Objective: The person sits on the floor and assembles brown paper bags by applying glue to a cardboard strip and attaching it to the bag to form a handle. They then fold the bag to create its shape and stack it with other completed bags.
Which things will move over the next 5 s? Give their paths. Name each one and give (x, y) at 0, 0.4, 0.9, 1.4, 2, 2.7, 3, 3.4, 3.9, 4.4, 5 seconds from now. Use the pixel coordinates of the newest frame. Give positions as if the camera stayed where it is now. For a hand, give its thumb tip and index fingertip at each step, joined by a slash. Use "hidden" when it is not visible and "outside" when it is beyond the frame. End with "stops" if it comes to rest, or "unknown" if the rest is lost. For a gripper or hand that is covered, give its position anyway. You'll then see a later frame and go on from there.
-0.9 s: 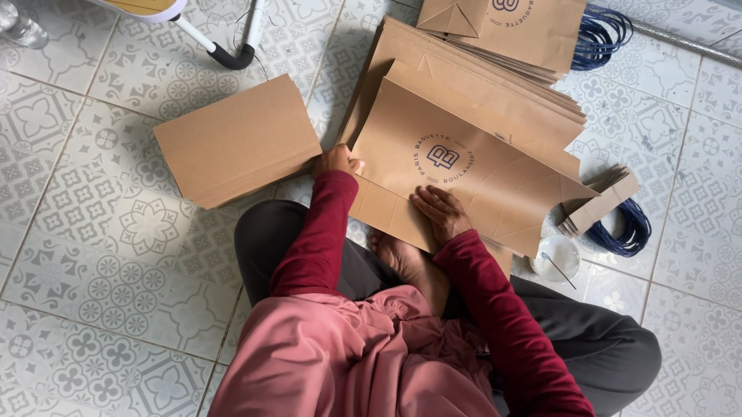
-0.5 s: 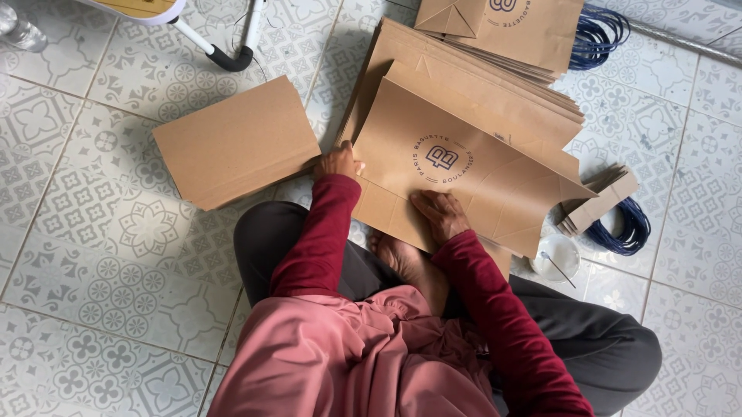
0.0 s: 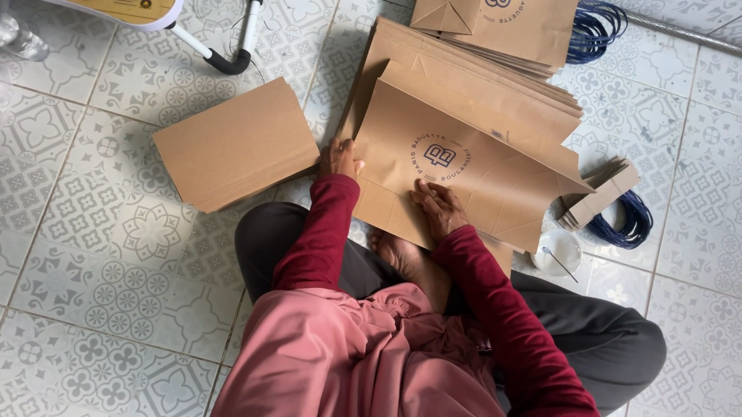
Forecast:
brown paper bag with round logo: (456, 170) (454, 170) (453, 168) (447, 160) stops
left hand: (360, 161)/(351, 149) (359, 162)/(351, 150) (358, 161)/(357, 135) (386, 184)/(390, 155) (391, 181)/(387, 153) (388, 186)/(375, 151) (389, 181)/(376, 149) (392, 183)/(379, 150) (417, 191)/(398, 149) stops
right hand: (423, 203)/(411, 191) (425, 203)/(409, 194) (420, 204)/(406, 193) (418, 201)/(402, 191) (414, 198)/(400, 190) (407, 181)/(405, 176) (409, 192)/(414, 169) (447, 216)/(446, 195) (445, 218)/(442, 201) (484, 235)/(485, 225) (450, 220)/(471, 190)

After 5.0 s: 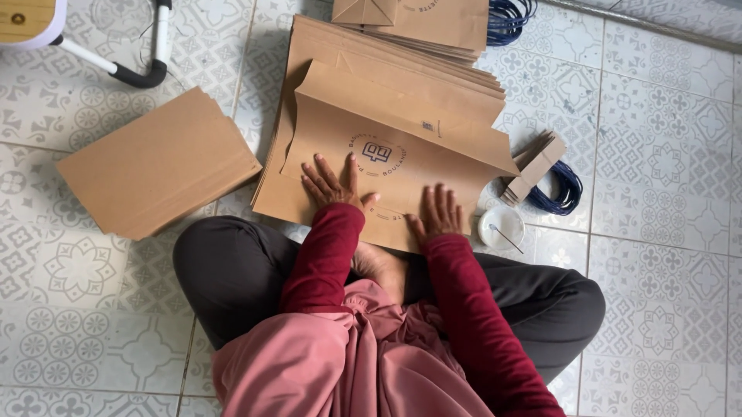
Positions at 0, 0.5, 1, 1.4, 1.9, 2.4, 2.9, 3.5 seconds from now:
brown paper bag with round logo: (394, 161) (397, 164) (388, 181) (378, 184) (382, 174) (381, 169) (385, 174) (382, 180)
left hand: (374, 194)/(350, 156) (365, 196)/(345, 164) (359, 194)/(333, 164) (345, 179)/(303, 155) (349, 179)/(310, 151) (351, 183)/(311, 150) (336, 176)/(311, 153) (351, 185)/(312, 155)
right hand: (409, 217)/(425, 186) (375, 208)/(376, 191) (365, 227)/(368, 214) (354, 187)/(337, 172) (357, 148)/(347, 124) (329, 154)/(316, 131) (317, 153)/(312, 123) (433, 174)/(460, 155)

